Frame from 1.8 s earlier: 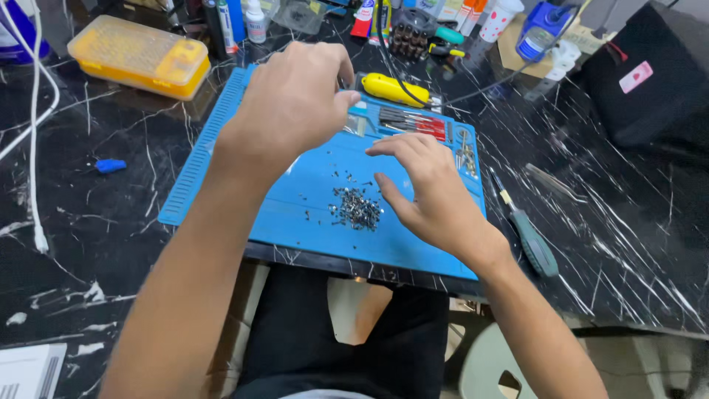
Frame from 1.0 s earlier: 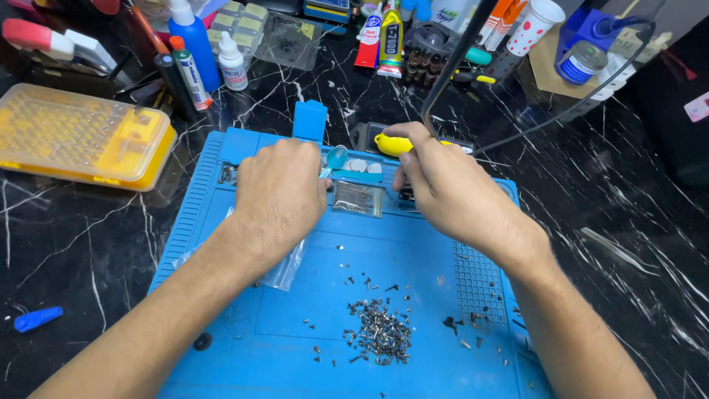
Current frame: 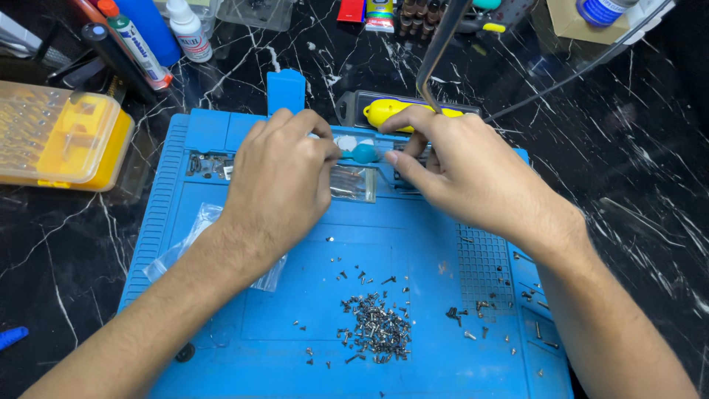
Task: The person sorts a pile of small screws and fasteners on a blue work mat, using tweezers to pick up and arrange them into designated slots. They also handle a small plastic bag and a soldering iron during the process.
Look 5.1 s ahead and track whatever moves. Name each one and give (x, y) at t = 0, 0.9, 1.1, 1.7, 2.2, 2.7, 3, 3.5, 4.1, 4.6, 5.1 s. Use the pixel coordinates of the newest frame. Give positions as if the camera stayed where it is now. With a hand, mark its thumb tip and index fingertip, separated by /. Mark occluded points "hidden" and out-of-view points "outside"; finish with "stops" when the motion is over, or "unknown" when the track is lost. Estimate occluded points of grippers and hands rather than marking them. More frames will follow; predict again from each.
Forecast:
pile of small screws: (377, 326) (373, 331) (371, 330) (369, 336) (361, 331) (365, 320) (365, 320) (357, 336) (366, 300) (360, 301) (360, 290)
left hand: (318, 159)/(334, 159) (339, 259)/(336, 232) (322, 330)/(308, 310) (343, 329)/(316, 313) (338, 329)/(318, 314) outside outside (350, 307)/(348, 300) (367, 301)/(330, 284) (372, 351)/(327, 309) (309, 390)/(293, 325)
right hand: (390, 160)/(385, 135) (373, 332)/(372, 308) (398, 367)/(409, 328) (352, 342)/(392, 310) (348, 323)/(389, 310) outside (383, 391)/outside (362, 332)/(379, 323) (362, 318)/(393, 284) (372, 333)/(405, 281) (390, 346)/(424, 285)

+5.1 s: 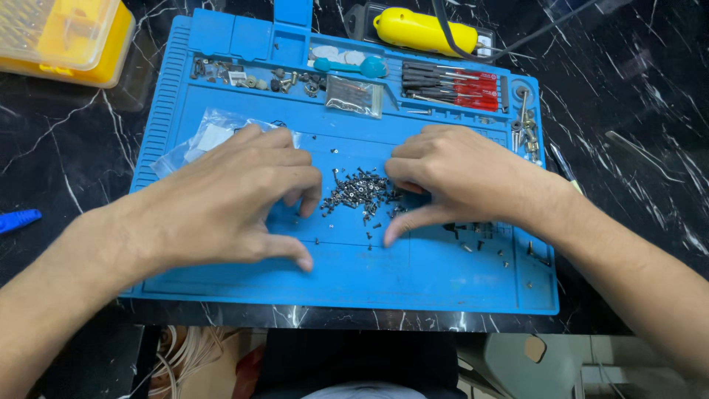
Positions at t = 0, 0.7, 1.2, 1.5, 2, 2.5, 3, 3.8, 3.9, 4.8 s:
curved metal tweezers: (641, 155) (641, 155) (641, 155) (641, 155) (641, 155) (641, 155) (641, 155) (624, 140) (624, 140) (556, 112)
left hand: (310, 282)/(295, 224) (340, 210)/(327, 198) (361, 196)/(343, 189) (335, 247)/(310, 217) (301, 133)/(331, 117) (295, 179)/(348, 120) (342, 179)/(366, 138) (537, 204)/(549, 170) (538, 192)/(548, 161) (446, 133)/(456, 111)
right hand: (389, 249)/(424, 192) (366, 220)/(421, 180) (382, 207)/(435, 166) (377, 213)/(423, 176) (397, 211)/(439, 172) (438, 149)/(413, 110) (385, 224)/(379, 166) (630, 154)/(640, 124) (632, 147)/(627, 143) (550, 112)/(546, 105)

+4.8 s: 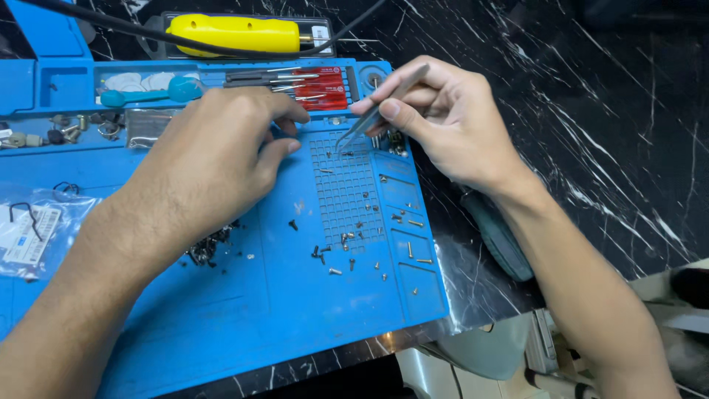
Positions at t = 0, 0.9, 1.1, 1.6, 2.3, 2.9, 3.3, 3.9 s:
curved metal tweezers: (384, 105) (386, 104) (378, 108) (371, 101) (414, 109) (450, 84) (480, 86) (402, 84)
green-handled screwdriver: (495, 234) (495, 234) (495, 234) (495, 234) (495, 234) (495, 234) (473, 184) (332, 355)
left hand: (291, 147)/(301, 119) (300, 141)/(311, 123) (294, 137)/(305, 119) (298, 139)/(309, 123) (319, 131)/(334, 111) (399, 257)/(461, 193) (497, 226)/(518, 221) (342, 359)/(369, 317)
right hand: (378, 107)/(377, 99) (384, 106)/(388, 98) (372, 114)/(376, 101) (361, 106)/(366, 95) (428, 96)/(420, 95) (470, 80)/(467, 80) (511, 84)/(506, 82) (425, 77)/(424, 72)

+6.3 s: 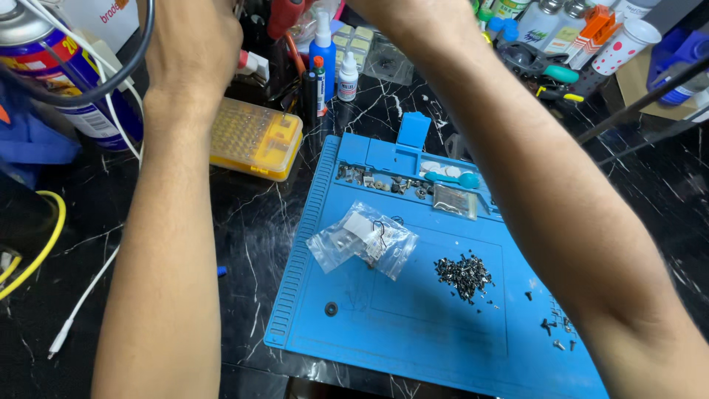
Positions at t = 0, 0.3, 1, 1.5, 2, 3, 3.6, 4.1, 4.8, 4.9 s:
curved metal tweezers: hidden hidden hidden (634, 279) (635, 253) (582, 279) (638, 257) (601, 295) (625, 273) (606, 279)
small black screw: (528, 295) (528, 295) (528, 295) (528, 295) (528, 295) (520, 295) (563, 275) (571, 276) stops
small black screw: (536, 321) (536, 321) (536, 321) (536, 321) (536, 321) (536, 321) (536, 321) (541, 320) (537, 306) (537, 306)

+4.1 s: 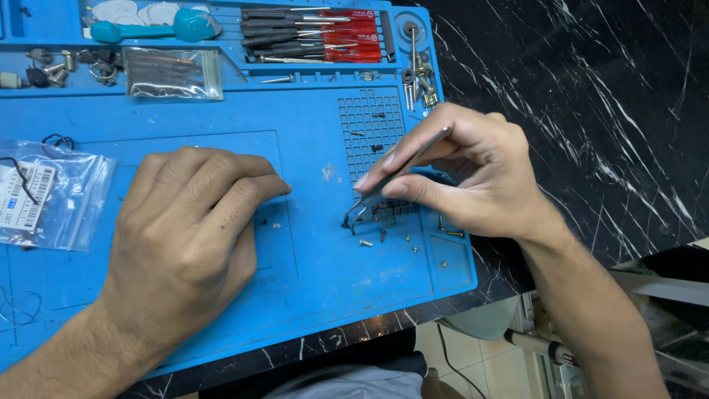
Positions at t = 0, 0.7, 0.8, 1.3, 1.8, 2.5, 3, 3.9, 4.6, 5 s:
curved metal tweezers: (399, 172) (431, 127) (410, 143) (392, 150) (453, 99) (458, 80) (403, 162) (438, 94) (443, 88) (464, 78)
small black screw: (346, 222) (329, 210) (329, 210) (334, 213) (434, 139) (389, 141) stops
thin black screw: (356, 220) (356, 220) (356, 220) (356, 220) (356, 220) (356, 220) (355, 219) (371, 145) (374, 139) (376, 135)
right hand: (379, 192)/(392, 167) (418, 139)/(435, 122) (397, 161)/(411, 142) (387, 159)/(398, 138) (467, 76)/(468, 57) (443, 84)/(460, 66) (390, 175)/(397, 160) (428, 87)/(435, 78) (441, 75)/(445, 73) (445, 79)/(456, 62)

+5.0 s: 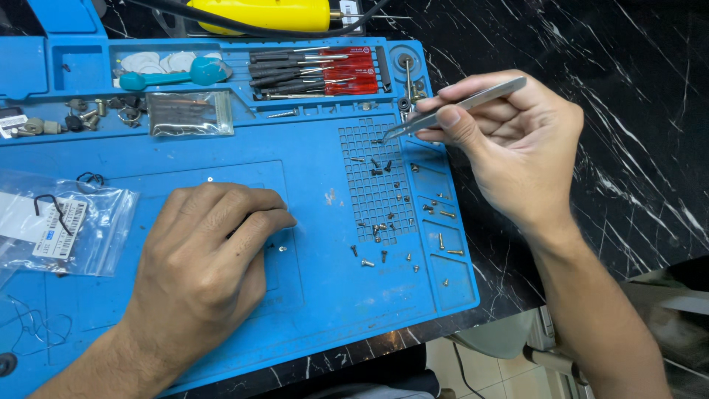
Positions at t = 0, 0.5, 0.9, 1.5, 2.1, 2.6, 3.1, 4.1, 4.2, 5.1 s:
curved metal tweezers: (453, 109) (427, 126) (434, 116) (242, 109) outside outside outside (405, 130) (414, 121) outside
thin black screw: (374, 163) (375, 162) (365, 158) (194, 154) (14, 67) (45, 67) (73, 65) (73, 65) (73, 65) hidden
left hand: (247, 214)/(283, 220) (247, 214)/(283, 220) (240, 224)/(278, 223) outside (26, 94)/outside (28, 94)/outside (23, 92)/outside (199, 179)/(212, 138) (199, 178)/(212, 137) outside
right hand: (435, 110)/(446, 94) (404, 131)/(412, 120) (421, 114)/(426, 102) (224, 114)/(237, 99) outside outside outside (385, 142)/(390, 123) (394, 131)/(399, 113) outside

